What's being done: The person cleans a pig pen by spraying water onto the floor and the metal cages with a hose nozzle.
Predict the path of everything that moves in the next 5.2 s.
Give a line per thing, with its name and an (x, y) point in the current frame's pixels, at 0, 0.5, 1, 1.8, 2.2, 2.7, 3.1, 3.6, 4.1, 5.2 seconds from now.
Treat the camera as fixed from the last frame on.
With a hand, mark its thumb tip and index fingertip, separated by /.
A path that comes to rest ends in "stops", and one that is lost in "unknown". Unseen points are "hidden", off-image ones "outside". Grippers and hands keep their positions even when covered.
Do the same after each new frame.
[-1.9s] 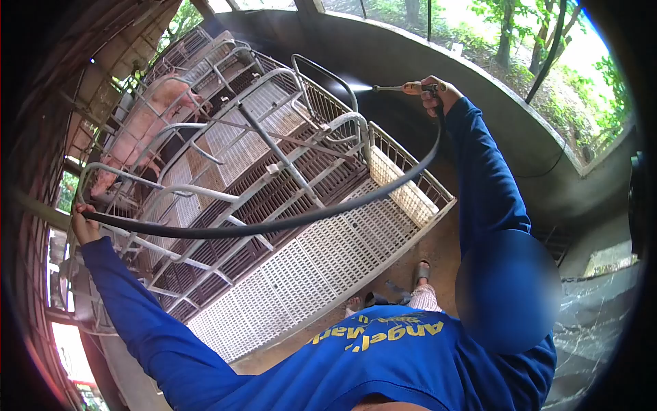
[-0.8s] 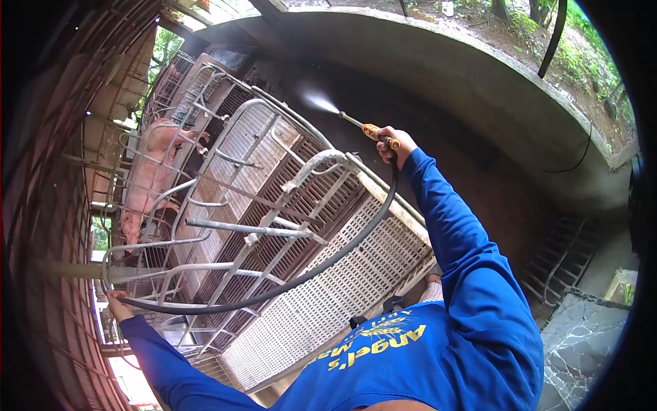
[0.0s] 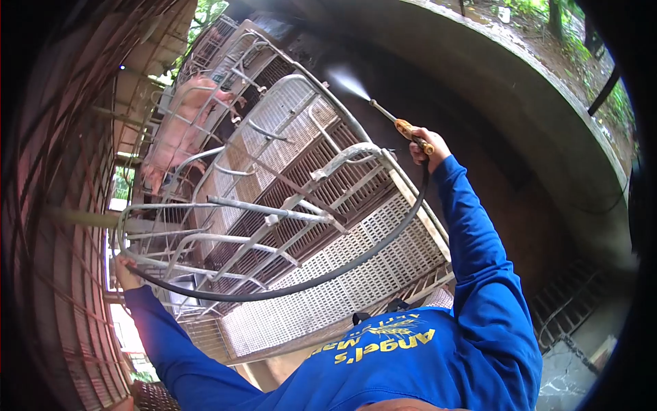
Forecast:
orange-handled spray gun: (402, 126) (408, 132) (407, 142) (420, 151) (424, 148) (427, 143) (419, 133) (291, 167) (237, 182) (248, 184)
black hose: (308, 284) (295, 296) (309, 306) (316, 304) (321, 295) (327, 294) (329, 303) (330, 350) (316, 350) (313, 354)
left hand: (119, 256)/(121, 259) (127, 263)/(130, 266) (137, 263)/(143, 267) (142, 266)/(146, 269) (143, 262)/(147, 267) (147, 254)/(150, 258) (145, 252)/(149, 256) (154, 263)/(160, 266) (159, 277)/(160, 274) (160, 274)/(160, 270)
right hand: (416, 130)/(413, 136) (423, 133)/(416, 137) (423, 144)/(417, 149) (429, 156)/(427, 158) (432, 154)/(429, 156) (441, 144)/(442, 152) (430, 135)/(428, 140) (294, 151)/(308, 162) (232, 173)/(242, 179) (244, 179)/(257, 185)

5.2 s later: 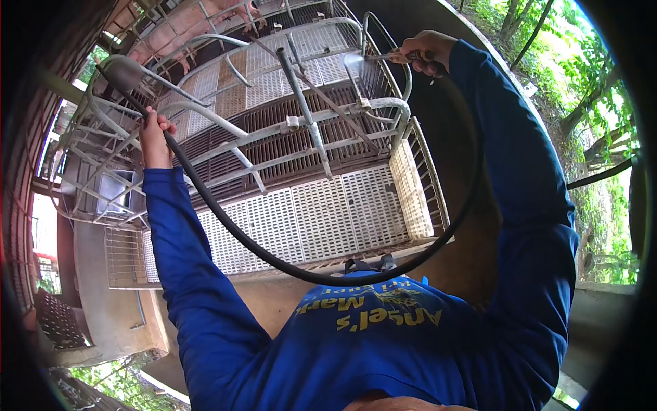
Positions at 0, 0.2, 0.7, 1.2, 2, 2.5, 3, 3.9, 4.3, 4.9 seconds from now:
orange-handled spray gun: (397, 57) (393, 56) (378, 100) (365, 104) (354, 113) (354, 102) (305, 16) outside outside outside
black hose: (323, 279) (313, 273) (274, 268) (262, 258) (251, 272) (248, 279) (251, 260) (214, 220) (221, 216) (223, 223)
left hand: (153, 110)/(153, 107) (154, 108)/(154, 103) (153, 116)/(151, 110) (158, 115)/(154, 109) (152, 123)/(150, 116) (147, 125)/(145, 119) (134, 124)/(134, 116) (128, 146)/(127, 134) (133, 139)/(133, 127) (137, 139)/(137, 128)
right hand: (401, 51)/(404, 63) (399, 55)/(400, 66) (377, 107)/(374, 102) (365, 114)/(368, 107) (354, 123)/(353, 115) (353, 111)/(350, 106) (312, 11)/(310, 18) outside outside outside

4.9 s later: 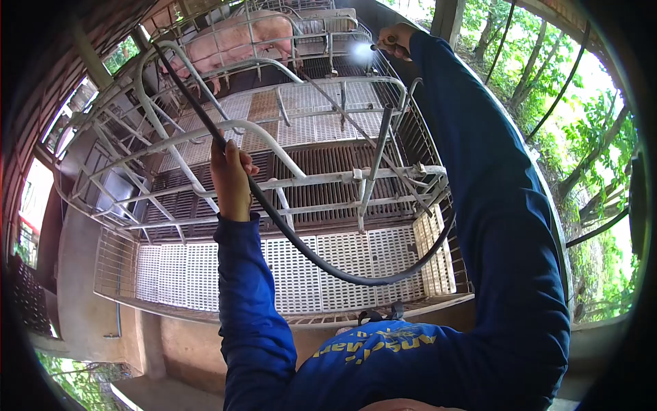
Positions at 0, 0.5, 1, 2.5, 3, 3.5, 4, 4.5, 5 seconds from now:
orange-handled spray gun: (385, 43) (377, 42) (355, 38) (513, 207) (501, 185) (497, 181) (512, 252) (517, 291) (494, 345)
black hose: (328, 269) (329, 268) (327, 266) (387, 276) (382, 250) (376, 250) (385, 285) (362, 289) (355, 297)
left hand: (232, 143)/(229, 130) (233, 144)/(229, 131) (232, 146)/(230, 133) (278, 111)/(269, 105) (297, 89)/(290, 86) (292, 89)/(284, 86) (299, 102)/(292, 97) (289, 111)/(283, 106) (290, 127)/(285, 118)
right hand: (378, 37)/(388, 47) (371, 34)/(379, 45) (348, 33)/(357, 38) (521, 215)/(518, 218) (506, 194)/(501, 192) (501, 192)/(498, 187) (515, 260)/(511, 257) (515, 303)/(512, 301) (491, 353)/(487, 353)

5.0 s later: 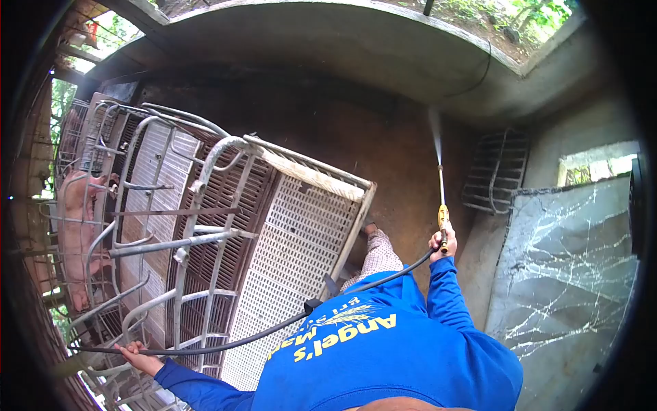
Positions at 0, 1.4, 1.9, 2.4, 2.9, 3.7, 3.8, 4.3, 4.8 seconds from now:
orange-handled spray gun: (443, 214) (409, 182) (389, 130) (364, 134) (392, 132) (419, 132) (444, 143) (443, 141) (421, 124)
black hose: (272, 330) (311, 342) (333, 334) (334, 352) (342, 335) (349, 327) (355, 315) (357, 310) (363, 304)
left hand: (120, 348)/(116, 341) (136, 380)/(138, 375) (159, 401)/(152, 394) (164, 399)/(157, 392) (170, 400)/(162, 393) (173, 391)/(164, 384) (174, 387)/(165, 381) (171, 377)/(163, 373) (176, 381)/(167, 374)
right hand: (449, 225)/(444, 229) (425, 180)/(421, 186) (400, 129)/(399, 136) (375, 131)/(374, 137) (404, 133)/(399, 137) (434, 134)/(433, 141) (457, 146)/(456, 152) (455, 145)/(453, 150) (436, 127)/(428, 129)

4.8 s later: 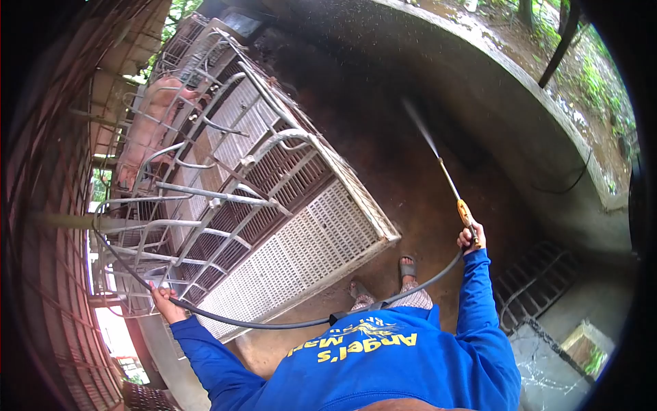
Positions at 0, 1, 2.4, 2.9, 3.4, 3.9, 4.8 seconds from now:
orange-handled spray gun: (463, 210) (442, 169) (412, 96) (396, 79) (389, 72) (381, 64) (366, 52)
black hose: (308, 324) (302, 316) (321, 253) (318, 242) (317, 236) (315, 237) (316, 225)
left hand: (152, 287)/(151, 280) (153, 288)/(150, 280) (143, 248)/(142, 242) (142, 245)/(142, 238) (144, 243)/(143, 237) (145, 246)/(143, 239) (148, 240)/(146, 235)
right hand: (475, 221)/(467, 219) (459, 180)/(451, 184) (427, 103)/(421, 104) (412, 85)/(405, 85) unknown

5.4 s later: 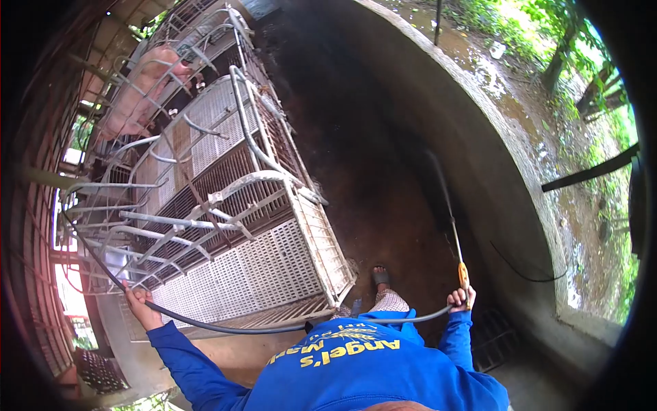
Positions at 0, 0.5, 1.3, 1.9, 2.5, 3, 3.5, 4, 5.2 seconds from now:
orange-handled spray gun: (463, 272) (449, 256) (425, 196) (408, 166) (396, 141) (437, 212) (420, 185) (416, 178) (427, 198)
black hose: (287, 329) (283, 336) (288, 322) (283, 310) (277, 300) (282, 308) (286, 315) (285, 313) (290, 317)
right hand: (470, 284)/(466, 287) (458, 269)/(453, 270) (437, 207)/(430, 208) (422, 177)/(415, 178) (411, 152)/(404, 154) (448, 223)/(441, 219) (433, 197)/(426, 198) (428, 189)/(421, 189) (439, 206)/(434, 208)

